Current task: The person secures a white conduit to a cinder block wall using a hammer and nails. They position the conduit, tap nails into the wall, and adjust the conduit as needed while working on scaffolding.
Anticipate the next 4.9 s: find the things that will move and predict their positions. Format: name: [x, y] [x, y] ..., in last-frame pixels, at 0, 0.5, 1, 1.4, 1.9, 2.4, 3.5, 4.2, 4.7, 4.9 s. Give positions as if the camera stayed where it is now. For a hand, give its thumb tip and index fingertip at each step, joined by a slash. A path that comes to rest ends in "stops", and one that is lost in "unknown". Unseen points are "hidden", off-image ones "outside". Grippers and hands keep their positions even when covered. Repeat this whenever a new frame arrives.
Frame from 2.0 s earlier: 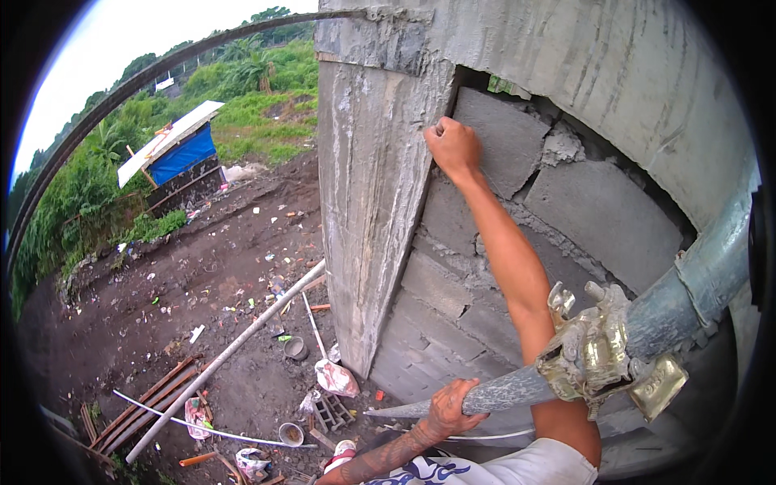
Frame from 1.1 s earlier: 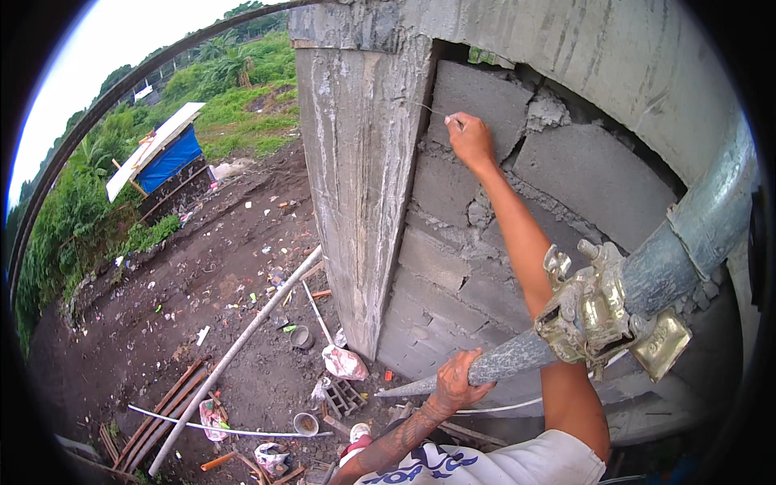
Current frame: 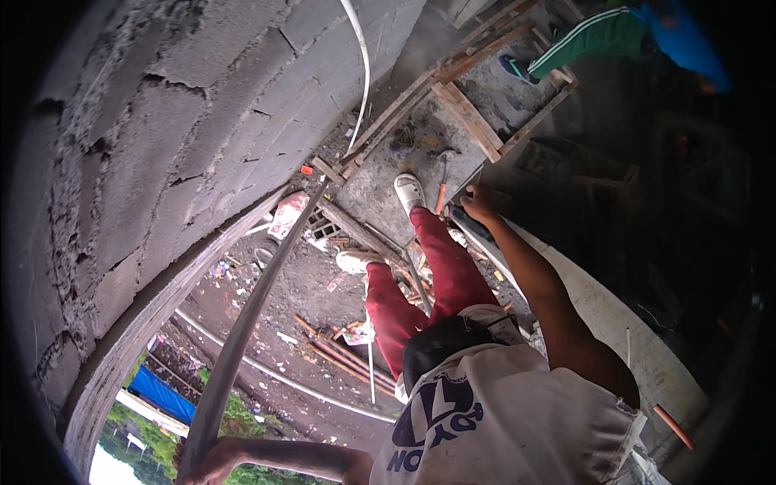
claw hammer with orange grip: [444, 179] [444, 179] [444, 179] [444, 179] [450, 163] hidden [465, 157] [443, 126] [418, 142] [407, 85]
large steel nail (chisel): hidden hidden [391, 233] [391, 233] [370, 156] [356, 85] [414, 90] [394, 97] [380, 98] [378, 103]
left hand: [182, 478]/[177, 469] [311, 311]/[308, 308] [374, 237]/[371, 241] [376, 232]/[372, 233] [363, 143]/[364, 145] [331, 75]/[332, 72] [378, 37]/[360, 42] [377, 30]/[357, 39] [379, 34]/[361, 38] [377, 38]/[358, 42]
right hand: [460, 197]/[467, 186] [437, 196]/[439, 191] [446, 197]/[451, 195] [442, 191]/[453, 189] [434, 169]/[446, 166] [437, 156]/[447, 154] [459, 160]/[457, 166] [434, 132]/[428, 124] [387, 129]/[393, 113] [393, 96]/[399, 91]

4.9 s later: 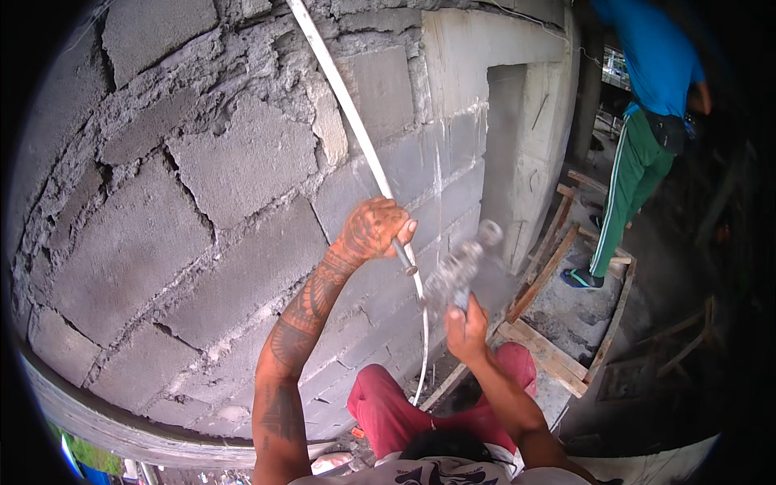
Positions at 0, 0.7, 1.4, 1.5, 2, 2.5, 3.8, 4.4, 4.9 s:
claw hammer with orange grip: [461, 289] [427, 271] [478, 327] [491, 349] [468, 339] [438, 302] [514, 333] [503, 300] [438, 259]
large steel nail (chisel): [395, 244] [394, 224] [419, 232] [419, 230] [433, 232] [435, 229] [438, 251] [295, 221] [195, 182]
left hand: [416, 220]/[395, 228] [404, 199]/[386, 213] [426, 214]/[406, 225] [427, 215]/[406, 225] [423, 225]/[403, 231] [423, 220]/[402, 225] [432, 232]/[412, 240] [297, 195]/[305, 210] [194, 186]/[186, 144]
right hand: [444, 310]/[453, 307] [424, 300]/[435, 296] [459, 349]/[465, 340] [456, 353]/[457, 341] [424, 328]/[430, 316] [424, 319]/[431, 309] [497, 351]/[498, 345] [496, 326]/[483, 311] [430, 295]/[416, 278]

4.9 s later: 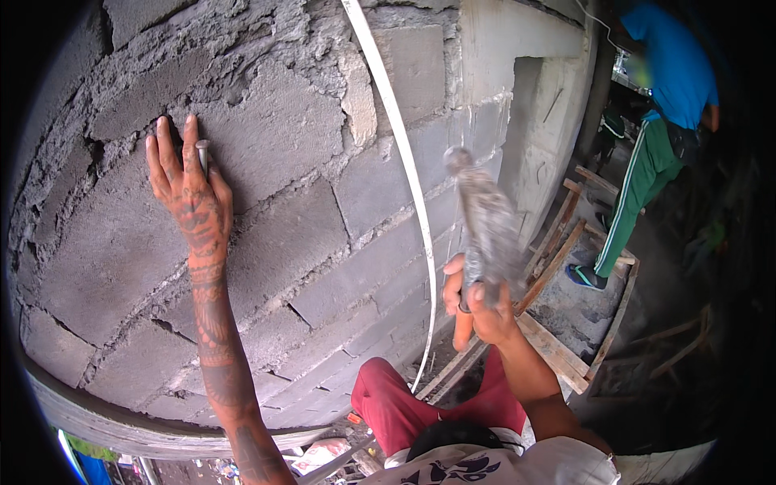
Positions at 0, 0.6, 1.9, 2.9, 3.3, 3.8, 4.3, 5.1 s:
claw hammer with orange grip: [479, 257] [444, 237] [438, 252] [429, 236] [432, 212] [462, 240] [459, 295] [474, 276]
right hand: [469, 295]/[451, 275] [426, 231]/[413, 233] [409, 242]/[406, 240] [417, 260]/[419, 255] [430, 233]/[424, 247] [443, 259]/[435, 262] [419, 266]/[416, 261] [429, 257]/[422, 252]

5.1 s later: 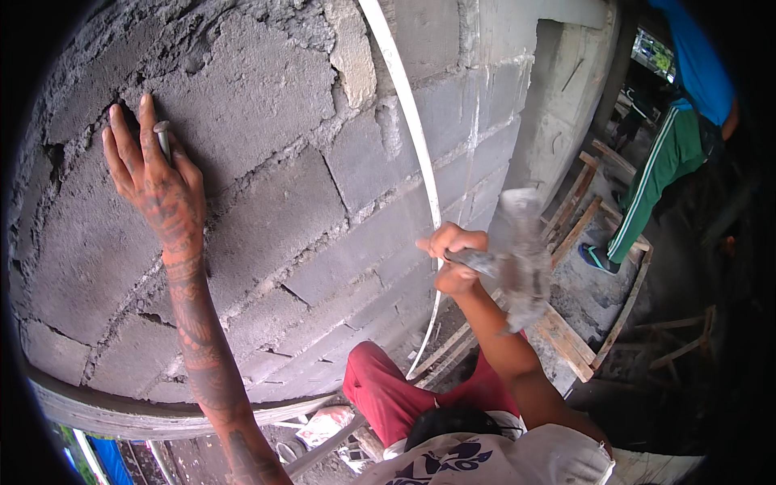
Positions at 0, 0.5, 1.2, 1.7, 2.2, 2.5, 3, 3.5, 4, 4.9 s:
claw hammer with orange grip: [487, 262] [419, 183] [481, 261] [431, 272] [405, 207] [432, 268] [402, 212] [500, 348] [537, 368] [541, 365]
right hand: [437, 238]/[429, 231] [414, 206]/[417, 200] [440, 251]/[434, 247] [411, 253]/[418, 244] [406, 234]/[411, 232] [412, 249]/[413, 242] [404, 233]/[402, 226] [491, 363]/[495, 363] [528, 384]/[529, 382] [533, 380]/[532, 381]

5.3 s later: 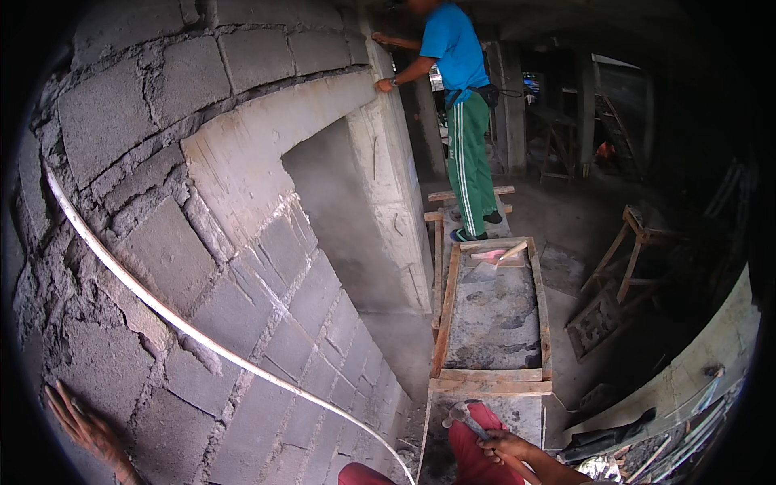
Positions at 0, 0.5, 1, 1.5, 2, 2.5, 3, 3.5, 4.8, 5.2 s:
claw hammer with orange grip: [480, 432] [479, 432] [477, 432] [480, 433] [459, 399] [461, 433] [461, 443] [442, 459] [313, 431] [317, 424]
large steel nail (chisel): [79, 409] [79, 409] [79, 407] [78, 406] [84, 392] [79, 409] [80, 408] hidden [53, 391] [56, 395]
left hand: [77, 402]/[56, 380] [70, 402]/[54, 380] [71, 400]/[54, 380] [72, 405]/[55, 378] [88, 400]/[62, 372] [77, 406]/[59, 378] [74, 402]/[60, 378] outside/[94, 466] unknown
right hand: [480, 445]/[482, 446] [478, 443]/[484, 444] [477, 445]/[482, 446] [480, 444]/[481, 445] [457, 431]/[454, 431] [468, 440]/[458, 438] [464, 448]/[460, 451] [452, 471]/[449, 470] [320, 452]/[327, 451] [292, 430]/[292, 420]

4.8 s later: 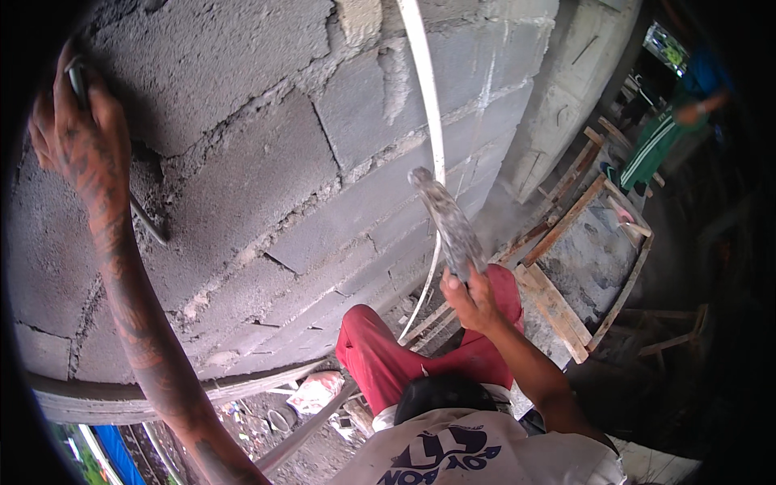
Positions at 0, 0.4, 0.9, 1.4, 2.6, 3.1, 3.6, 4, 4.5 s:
claw hammer with orange grip: [453, 249] [459, 242] [452, 243] [457, 147] [464, 155] [494, 136] [463, 153] [489, 168] [426, 155]
right hand: [449, 278]/[447, 278] [428, 233]/[429, 221] [425, 270]/[424, 264] [417, 159]/[428, 175] [428, 170]/[433, 184] [431, 145]/[428, 156] [418, 163]/[421, 170] [424, 159]/[429, 175] [416, 176]/[425, 184]

